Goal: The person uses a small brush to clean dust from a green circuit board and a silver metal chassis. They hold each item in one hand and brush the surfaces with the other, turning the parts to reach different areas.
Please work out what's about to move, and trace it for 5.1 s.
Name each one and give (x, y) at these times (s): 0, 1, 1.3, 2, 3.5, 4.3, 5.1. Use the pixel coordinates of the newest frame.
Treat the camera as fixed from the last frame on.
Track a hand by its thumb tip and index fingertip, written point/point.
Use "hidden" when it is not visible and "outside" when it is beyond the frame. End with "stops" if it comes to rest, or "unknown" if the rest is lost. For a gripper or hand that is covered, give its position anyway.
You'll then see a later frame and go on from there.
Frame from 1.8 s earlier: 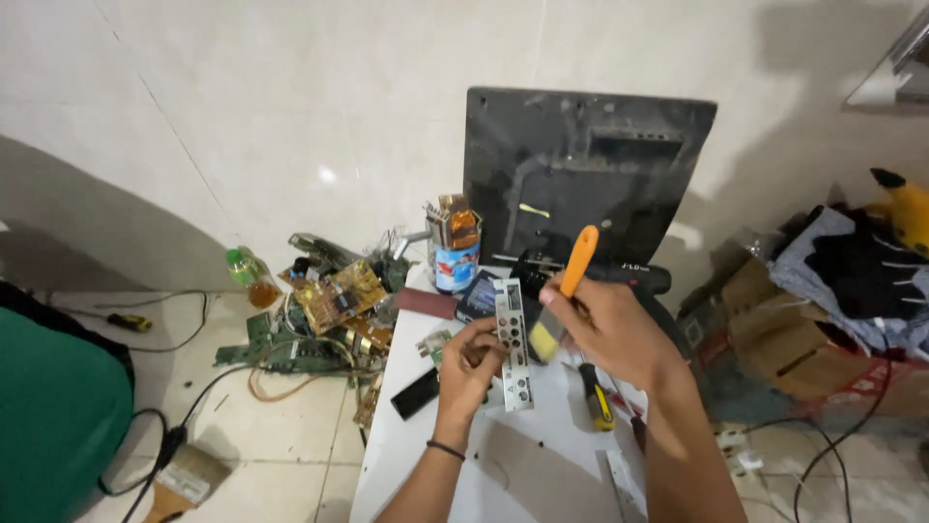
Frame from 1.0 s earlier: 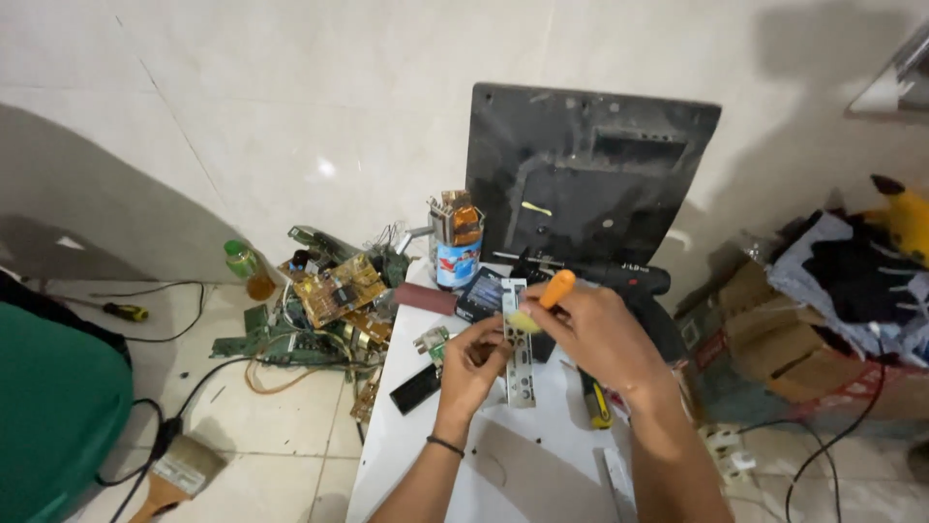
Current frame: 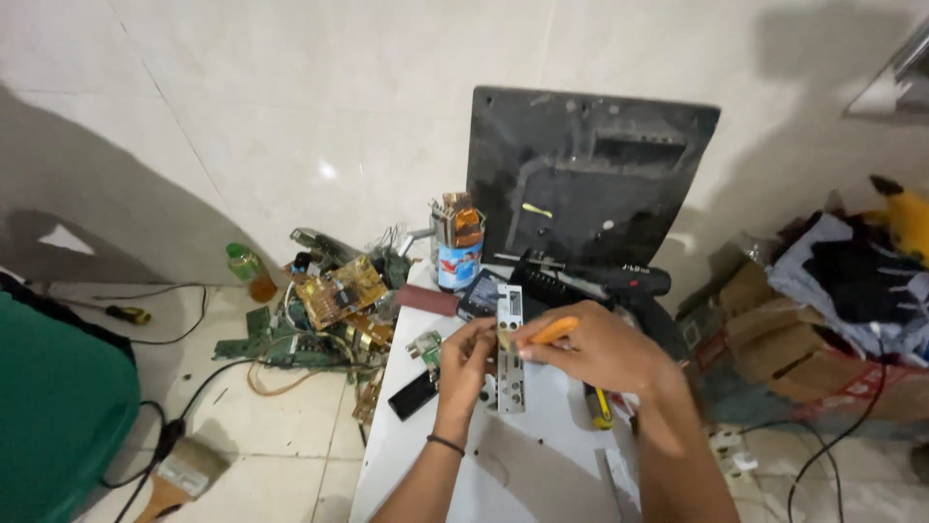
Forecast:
small orange-handled brush: (537, 336) (539, 340) (558, 290) (539, 370) (590, 326) (596, 339) (543, 365)
silver metal chassis: (509, 350) (510, 353) (509, 349) (507, 349) (537, 345) (524, 345) (519, 333)
small green circuit board: (430, 350) (435, 350) (434, 349) (432, 349) (496, 341) (490, 351) (483, 344)
left hand: (487, 334)/(502, 320) (496, 332)/(505, 323) (497, 332)/(506, 323) (498, 333)/(505, 323) (514, 335)/(502, 302) (509, 331)/(494, 308) (498, 333)/(486, 304)
right hand: (523, 351)/(510, 340) (527, 348)/(517, 348) (541, 321)/(524, 314) (523, 374)/(509, 369) (569, 339)/(577, 355) (589, 332)/(588, 324) (528, 363)/(519, 366)

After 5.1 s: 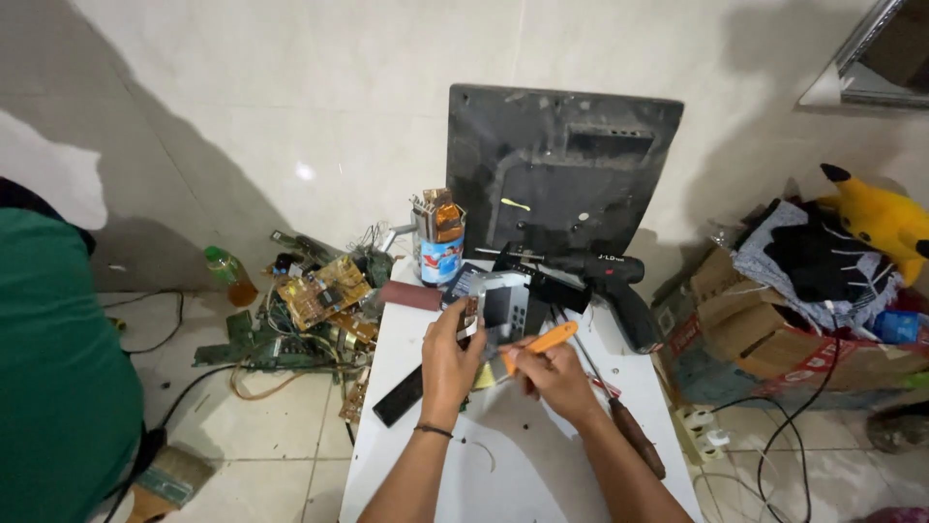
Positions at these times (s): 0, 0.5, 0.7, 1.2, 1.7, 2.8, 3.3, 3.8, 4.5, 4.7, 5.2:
small orange-handled brush: (525, 353) (533, 352) (537, 354) (541, 349) (530, 354) (539, 340) (550, 332) (520, 367) (524, 366) (532, 358) (584, 351)
small green circuit board: (467, 334) (471, 336) (471, 334) (474, 337) (480, 342) (485, 343) (487, 343) (483, 337) (476, 338) (477, 335) (465, 340)
left hand: (482, 323)/(470, 295) (484, 328)/(473, 299) (483, 330)/(471, 299) (485, 331)/(473, 300) (496, 338)/(490, 305) (497, 342)/(493, 309) (500, 345)/(495, 311) (494, 341)/(486, 305) (489, 334)/(480, 302) (489, 337)/(481, 302) (478, 321)/(466, 294)
right hand: (511, 351)/(503, 355) (522, 343)/(519, 342) (518, 353)/(519, 351) (526, 338)/(522, 331) (516, 347)/(506, 323) (526, 322)/(533, 316) (528, 324)/(546, 311) (508, 370)/(515, 373) (517, 361)/(516, 358) (517, 354)/(518, 354) (570, 331)/(550, 341)

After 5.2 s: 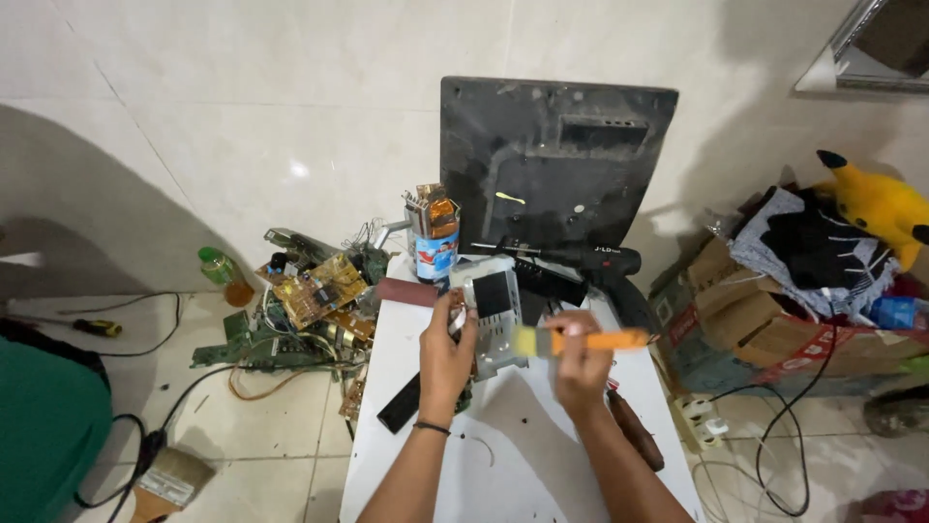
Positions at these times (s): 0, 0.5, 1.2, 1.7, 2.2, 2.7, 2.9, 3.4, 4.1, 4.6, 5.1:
small orange-handled brush: (578, 341) (553, 323) (559, 321) (560, 331) (561, 334) (560, 332) (561, 330) (559, 332) (555, 330) (538, 336) (540, 335)
left hand: (471, 314)/(459, 288) (470, 306)/(466, 292) (486, 319)/(481, 295) (489, 329)/(478, 293) (488, 329)/(481, 293) (488, 330)/(480, 295) (489, 330)/(480, 294) (489, 327)/(480, 292) (495, 322)/(482, 297) (487, 311)/(478, 291) (489, 316)/(475, 294)
right hand: (563, 323)/(544, 333) (524, 319)/(521, 305) (523, 323)/(526, 317) (521, 329)/(517, 317) (519, 328)/(518, 316) (520, 332)/(518, 324) (518, 327)/(516, 320) (522, 324)/(520, 319) (520, 323)/(514, 309) (517, 339)/(522, 348) (518, 345)/(527, 356)

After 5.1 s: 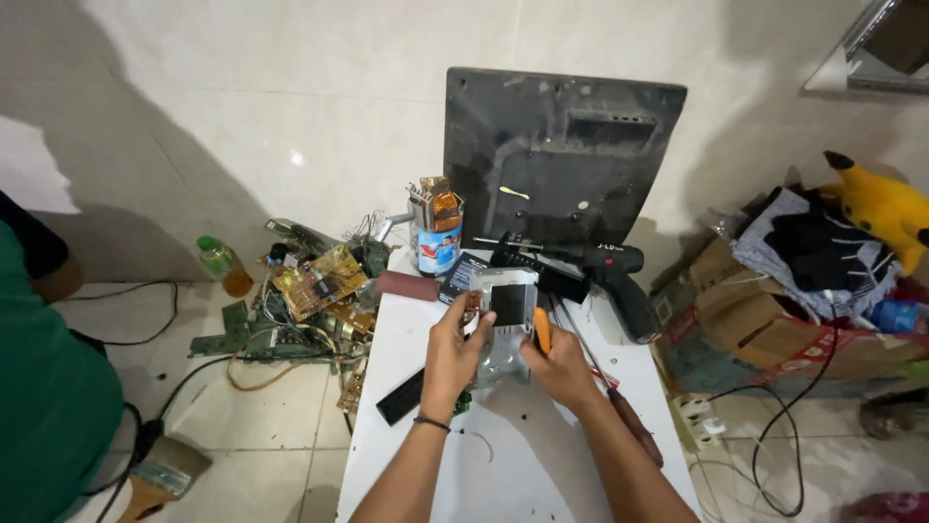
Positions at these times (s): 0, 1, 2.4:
small orange-handled brush: (543, 334) (518, 351) (513, 350)
left hand: (493, 314)/(479, 292) (477, 303)/(461, 284) (483, 312)/(470, 303)
right hand: (520, 344)/(529, 355) (507, 359)/(513, 322) (488, 363)/(501, 334)

